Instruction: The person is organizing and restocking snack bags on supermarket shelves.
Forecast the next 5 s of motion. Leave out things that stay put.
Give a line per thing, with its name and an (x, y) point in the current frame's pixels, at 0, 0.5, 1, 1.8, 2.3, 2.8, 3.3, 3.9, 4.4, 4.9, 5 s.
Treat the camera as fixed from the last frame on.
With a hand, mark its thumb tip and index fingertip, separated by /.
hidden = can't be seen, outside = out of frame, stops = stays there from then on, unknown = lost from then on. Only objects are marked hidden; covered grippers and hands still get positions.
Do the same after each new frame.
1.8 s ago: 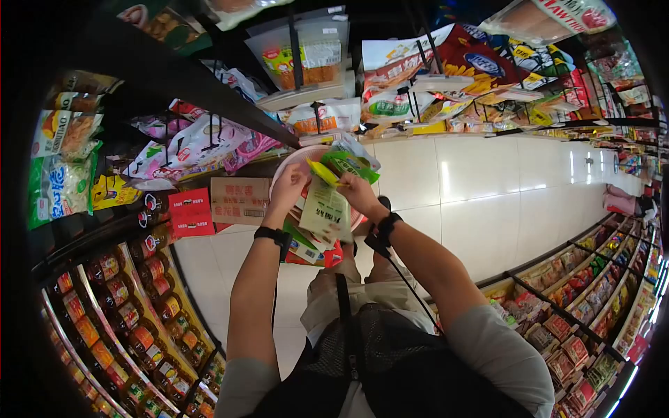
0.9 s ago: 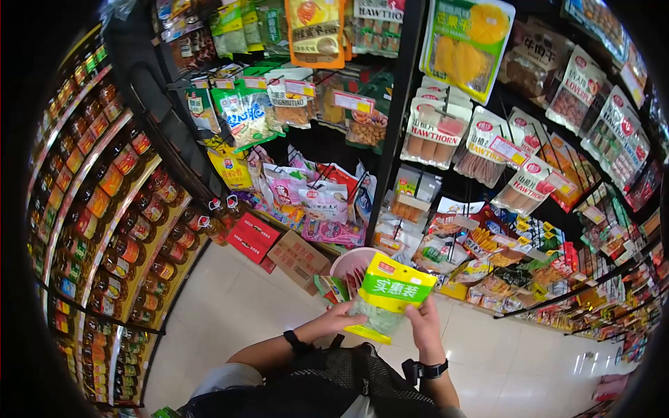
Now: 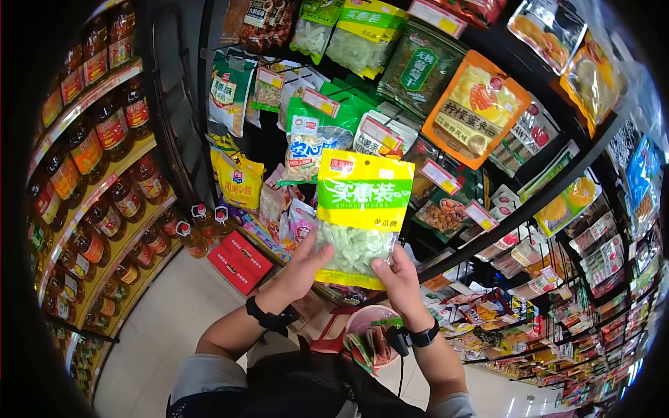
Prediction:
yellow and green candy bag: (360, 219) (332, 120) (333, 23) (333, 23) (357, 33) (350, 53) stops
left hand: (331, 246)/(335, 224) (285, 137)/(306, 130) (305, 23)/(316, 33) (307, 24)/(317, 34) (332, 35)/(334, 46) (301, 51)/(307, 48) (329, 255)/(327, 257) (377, 339)/(374, 340) (383, 338)/(386, 336) (386, 345)/(393, 342) (381, 346)/(386, 344)
right hand: (373, 263)/(373, 243) (350, 161)/(345, 146) (350, 36)/(342, 44) (345, 34)/(341, 39) (360, 51)/(361, 59) (354, 83)/(361, 80) (347, 298)/(345, 298) (392, 360)/(391, 360) (394, 357)/(394, 355) (402, 355)/(401, 357) (402, 355)/(400, 357)

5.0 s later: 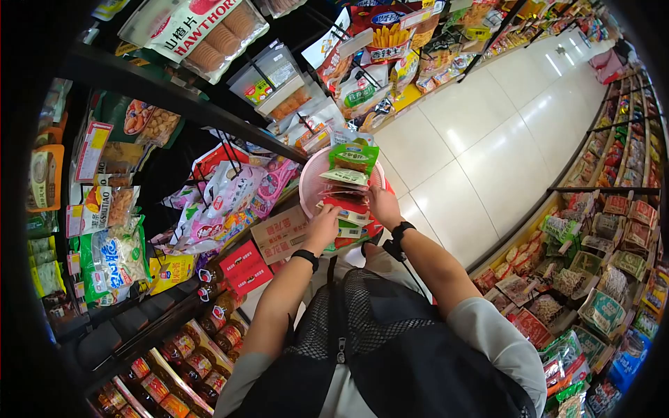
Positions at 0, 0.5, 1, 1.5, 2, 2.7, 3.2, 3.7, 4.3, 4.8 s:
green fish snack bag: (353, 159) (353, 157) (348, 163) (349, 172) (413, 265) (519, 179) (560, 160) (581, 101) (592, 75) (601, 67)
left hand: (336, 219)/(339, 209) (343, 216)/(342, 208) (331, 232)/(329, 222) (324, 236)/(321, 224) (384, 267)/(398, 251) (522, 178)/(523, 171) (565, 150)/(565, 151) (582, 88)/(583, 91) (595, 62)/(596, 64) (602, 56)/(603, 57)
right hand: (368, 193)/(371, 193) (373, 156)/(384, 154) (364, 167)/(365, 160) (357, 175)/(360, 176) (467, 241)/(462, 243) (553, 191)/(550, 177) (586, 173)/(583, 162) (600, 109)/(597, 101) (606, 81)/(604, 76) (614, 71)/(611, 67)

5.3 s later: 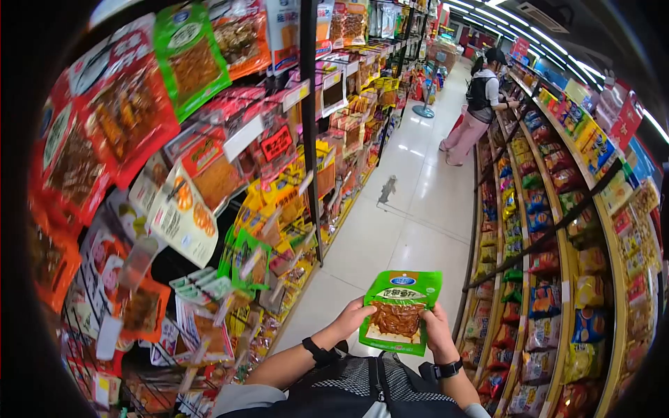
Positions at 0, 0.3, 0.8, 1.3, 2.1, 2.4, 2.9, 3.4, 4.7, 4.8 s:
green fish snack bag: (399, 311) (409, 261) (446, 176) (451, 149) (412, 128) (399, 99) (399, 84) (397, 87) (344, 205) (323, 202)
left hand: (375, 311)/(384, 303) (390, 255)/(396, 248) (438, 174)/(438, 174) (440, 149)/(441, 148) (416, 132)/(407, 128) (402, 104)/(393, 101) (403, 87)/(394, 82) (406, 87)/(395, 86) (385, 212)/(366, 215) (362, 213)/(337, 218)
right hand: (421, 314)/(417, 300) (428, 260)/(424, 250) (463, 176)/(458, 168) (464, 146)/(460, 140) (428, 120)/(420, 111) (417, 93)/(410, 82) (417, 80)/(413, 75) (408, 80)/(403, 75) (358, 157)/(344, 159) (343, 154)/(327, 153)

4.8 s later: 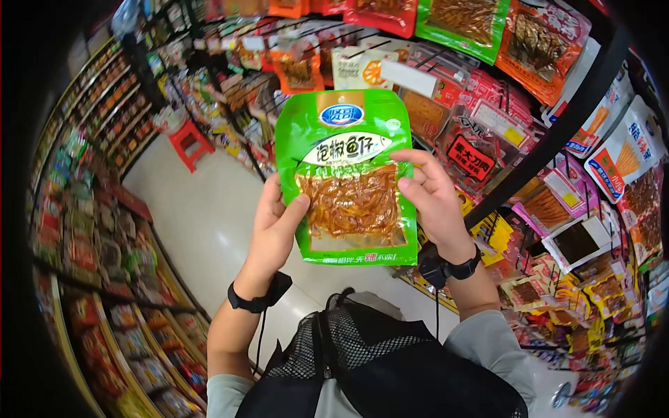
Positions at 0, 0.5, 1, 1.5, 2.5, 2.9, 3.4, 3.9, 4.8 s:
green fish snack bag: (349, 178) (387, 135) (432, 36) outside outside outside outside stops
cream lotus root slices bag: (365, 68) (365, 68) (365, 68) (365, 68) (365, 68) (365, 68) (365, 68) (365, 68) (365, 87)
left hand: (305, 199)/(300, 167) (339, 152)/(345, 110) (381, 26)/outside outside outside outside (335, 23)/(342, 13) (323, 166)/(320, 177) (317, 90)/(320, 78)
right hand: (401, 183)/(394, 157) (432, 161)/(431, 135) (481, 50)/(482, 27) outside (497, 1)/outside (505, 13)/outside (499, 119)/(493, 104) (395, 200)/(391, 202) (379, 99)/(396, 92)

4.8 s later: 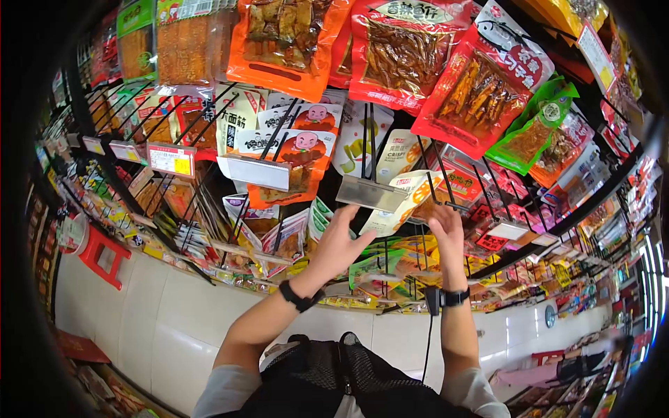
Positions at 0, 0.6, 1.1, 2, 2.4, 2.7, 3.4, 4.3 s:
cream lotus root slices bag: (406, 203) (410, 227) (397, 307) (140, 355) (86, 344) (70, 330) hidden (39, 225)
left hand: (372, 231)/(360, 208) (386, 234)/(389, 228) (369, 323)/(376, 310) (142, 367)/(147, 358) (93, 357)/(96, 351) (79, 344)/(81, 340) (51, 298)/(52, 295) (41, 236)/(43, 234)
right hand: (433, 221)/(442, 206) (422, 241)/(426, 226) (410, 321)/(417, 299) (160, 356)/(155, 347) (99, 340)/(98, 334) (79, 326)/(80, 324) (49, 279)/(51, 281) (46, 233)/(47, 232)

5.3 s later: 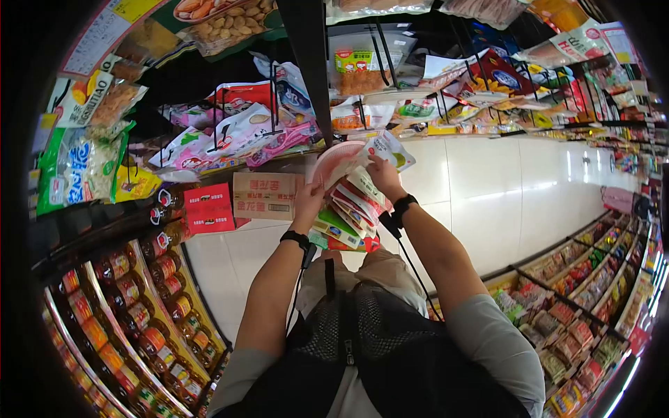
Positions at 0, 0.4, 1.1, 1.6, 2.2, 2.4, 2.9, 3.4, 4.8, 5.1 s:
red and white spicy skewer snack bag: hidden hidden (375, 188) (382, 193) (391, 206) (418, 225) (441, 285) (468, 297) (597, 261) (614, 245)
left hand: (323, 189)/(320, 186) (327, 208)/(325, 199) (349, 197)/(342, 178) (352, 204)/(350, 191) (358, 208)/(353, 186) (375, 228)/(374, 210) (416, 288)/(424, 272) (450, 302)/(459, 288) (595, 260)/(599, 250) (612, 243)/(614, 236)
right hand: (370, 167)/(370, 159) (390, 229)/(390, 223) (390, 204)/(394, 192) (401, 213)/(402, 211) (420, 216)/(419, 224) (455, 237)/(451, 246) (485, 290)/(479, 288) (472, 316)/(473, 305) (594, 274)/(595, 267) (611, 258)/(612, 252)

